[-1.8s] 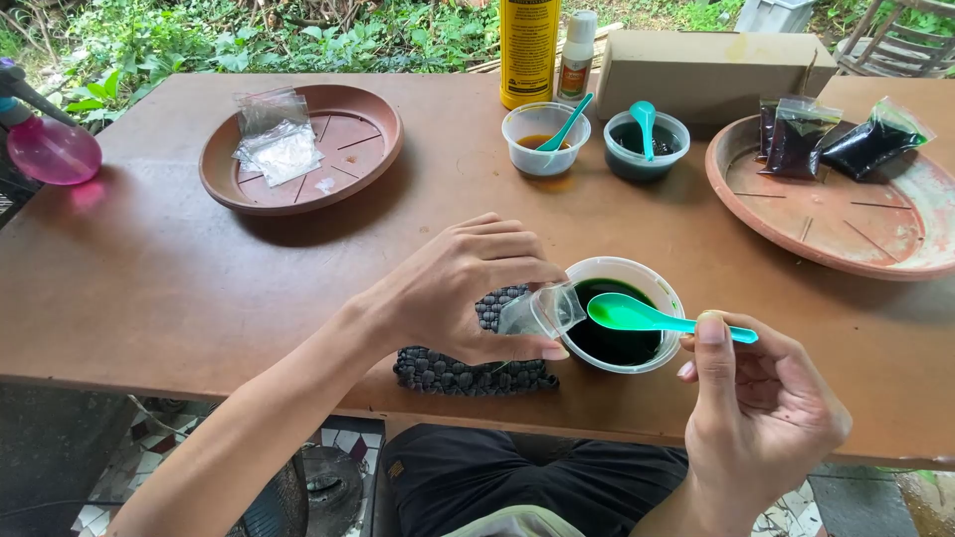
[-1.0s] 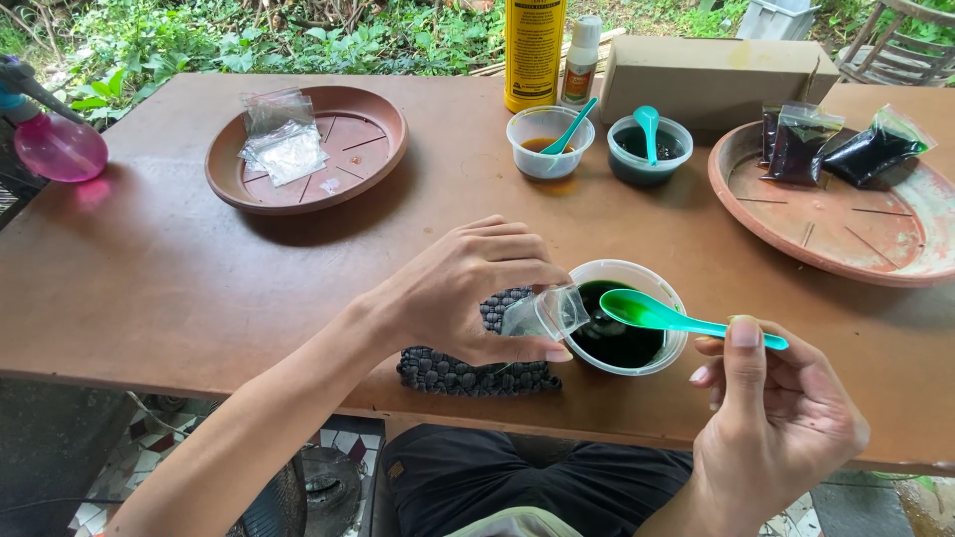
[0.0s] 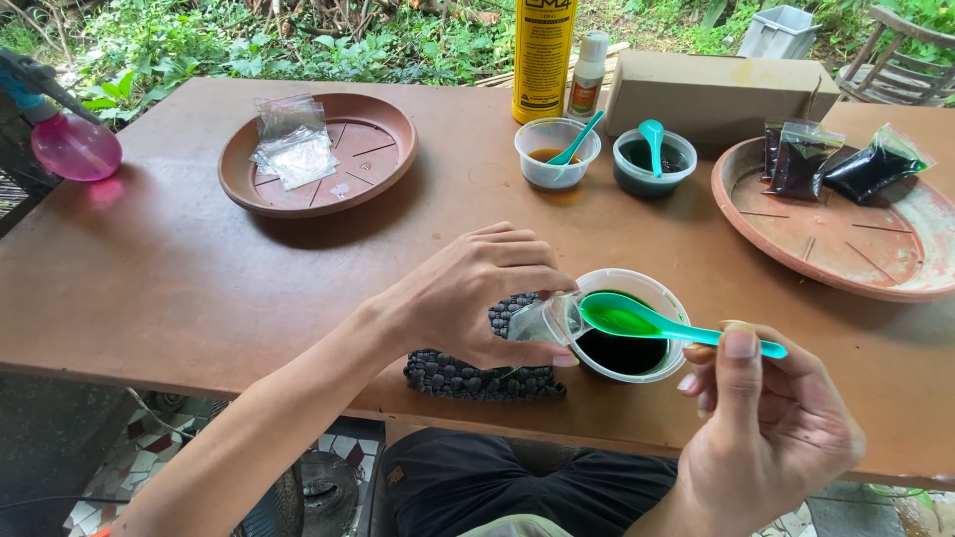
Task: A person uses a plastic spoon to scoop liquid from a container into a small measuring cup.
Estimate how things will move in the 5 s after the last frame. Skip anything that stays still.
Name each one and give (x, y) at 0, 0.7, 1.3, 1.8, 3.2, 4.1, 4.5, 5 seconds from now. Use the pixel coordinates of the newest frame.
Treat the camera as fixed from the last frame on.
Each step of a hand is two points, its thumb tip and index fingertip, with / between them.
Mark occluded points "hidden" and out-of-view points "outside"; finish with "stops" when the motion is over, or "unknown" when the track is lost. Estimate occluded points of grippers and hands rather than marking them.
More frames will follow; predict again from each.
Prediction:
teal plastic spoon: (661, 327) (651, 330) (671, 330) (662, 333) (658, 328) (696, 329) (670, 334) (666, 334)
right hand: (743, 327)/(729, 330) (713, 340)/(722, 334) (726, 328)/(727, 334) (713, 325)/(716, 332) (732, 326)/(722, 333) (769, 338)/(763, 344) (724, 330)/(728, 337) (718, 329)/(722, 336)

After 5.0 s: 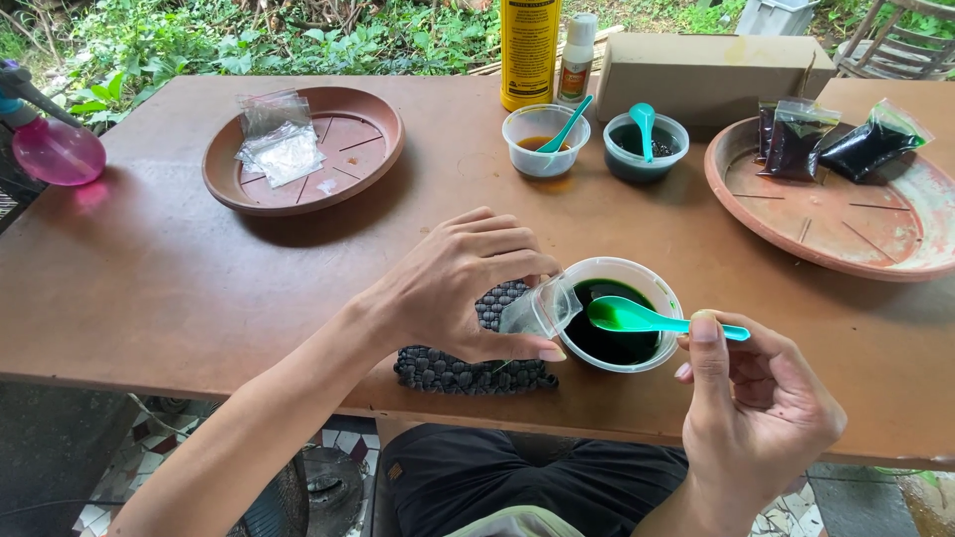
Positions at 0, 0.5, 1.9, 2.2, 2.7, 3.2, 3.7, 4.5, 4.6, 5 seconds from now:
left hand: (559, 358)/(557, 285) (557, 356)/(549, 280) (554, 337)/(540, 285) (560, 342)/(540, 286) (555, 344)/(537, 285) (551, 349)/(538, 285) (552, 354)/(542, 287) stops

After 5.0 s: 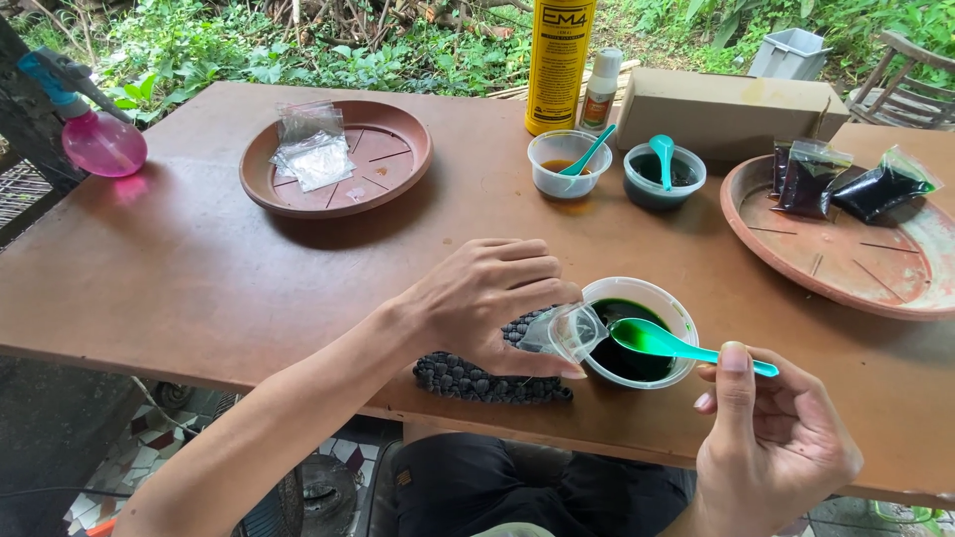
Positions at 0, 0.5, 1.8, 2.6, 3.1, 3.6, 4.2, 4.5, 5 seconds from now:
teal plastic spoon: (679, 348) (691, 346) (695, 340) (677, 348) (678, 348) (694, 346) (662, 337) (620, 330) (683, 336)
right hand: (734, 342)/(734, 355) (765, 347)/(755, 355) (780, 364)/(771, 361) (729, 346)/(731, 351) (725, 343)/(729, 349) (770, 350)/(753, 364) (742, 332)/(730, 341) (645, 337)/(660, 331) (765, 359)/(749, 361)

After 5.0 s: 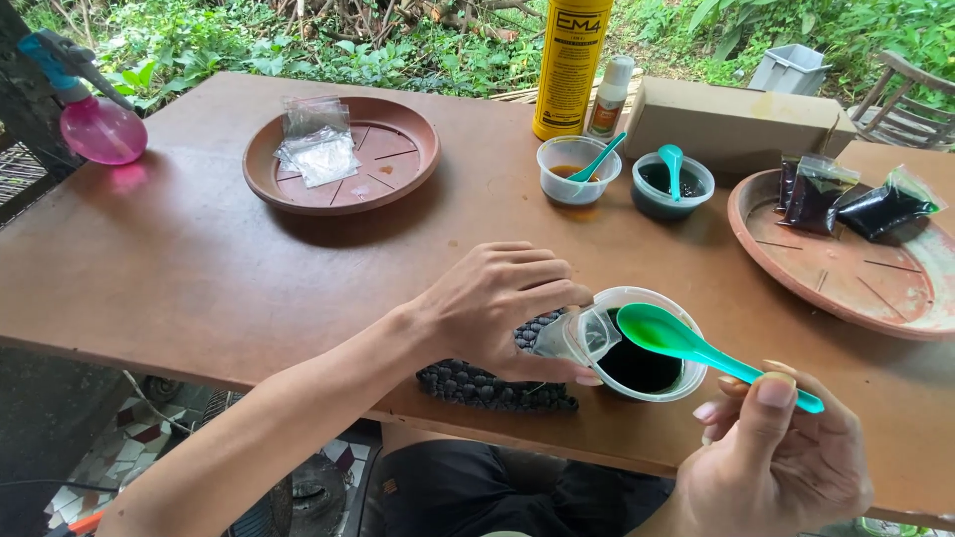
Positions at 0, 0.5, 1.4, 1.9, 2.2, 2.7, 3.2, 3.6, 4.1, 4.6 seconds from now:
teal plastic spoon: (698, 349) (689, 356) (706, 363) (711, 363) (712, 363) (703, 363) (696, 362) (699, 362) (705, 360) (663, 347)
right hand: (784, 375)/(764, 376) (744, 355)/(741, 369) (784, 367)/(773, 389) (800, 374)/(774, 386) (800, 374)/(775, 387) (781, 371)/(774, 396) (764, 361)/(757, 375) (779, 370)/(771, 392) (794, 369)/(774, 381) (742, 346)/(727, 354)

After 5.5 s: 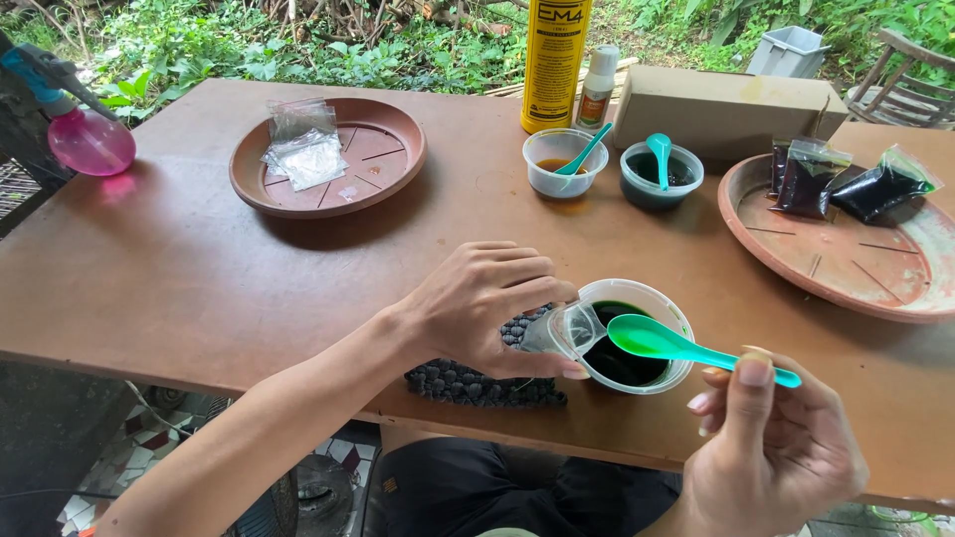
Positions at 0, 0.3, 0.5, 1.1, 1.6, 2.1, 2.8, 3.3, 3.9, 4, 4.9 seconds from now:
teal plastic spoon: (685, 348) (672, 350) (667, 351) (694, 352) (695, 356) (667, 341) (670, 340) (688, 350) (683, 350) (683, 350) (671, 354)
right hand: (762, 354)/(750, 360) (727, 345)/(726, 356) (719, 344)/(720, 354) (773, 354)/(758, 368) (787, 361)/(762, 372) (750, 344)/(739, 361) (737, 365)/(731, 363) (757, 362)/(750, 369) (747, 359)/(741, 370) (749, 359)/(739, 370) (731, 352)/(729, 369)

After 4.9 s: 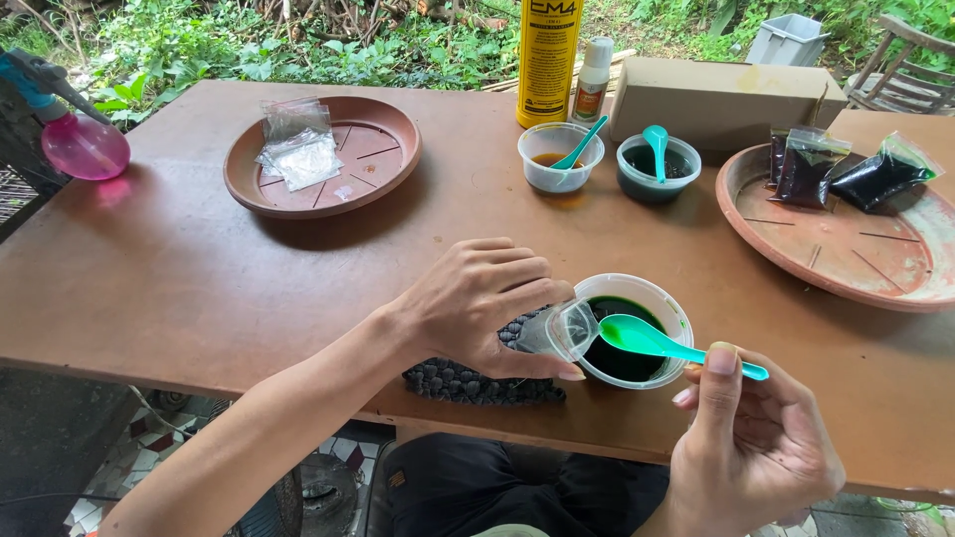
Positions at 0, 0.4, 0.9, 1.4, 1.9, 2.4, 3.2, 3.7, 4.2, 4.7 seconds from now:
teal plastic spoon: (667, 346) (661, 348) (667, 346) (682, 347) (675, 344) (622, 332) (690, 349) (685, 350) stops
right hand: (726, 343)/(725, 360) (713, 339)/(714, 352) (727, 339)/(723, 356) (764, 353)/(752, 378) (765, 346)/(756, 370) (663, 333)/(676, 328) (760, 359)/(751, 364) (754, 357)/(748, 367) stops

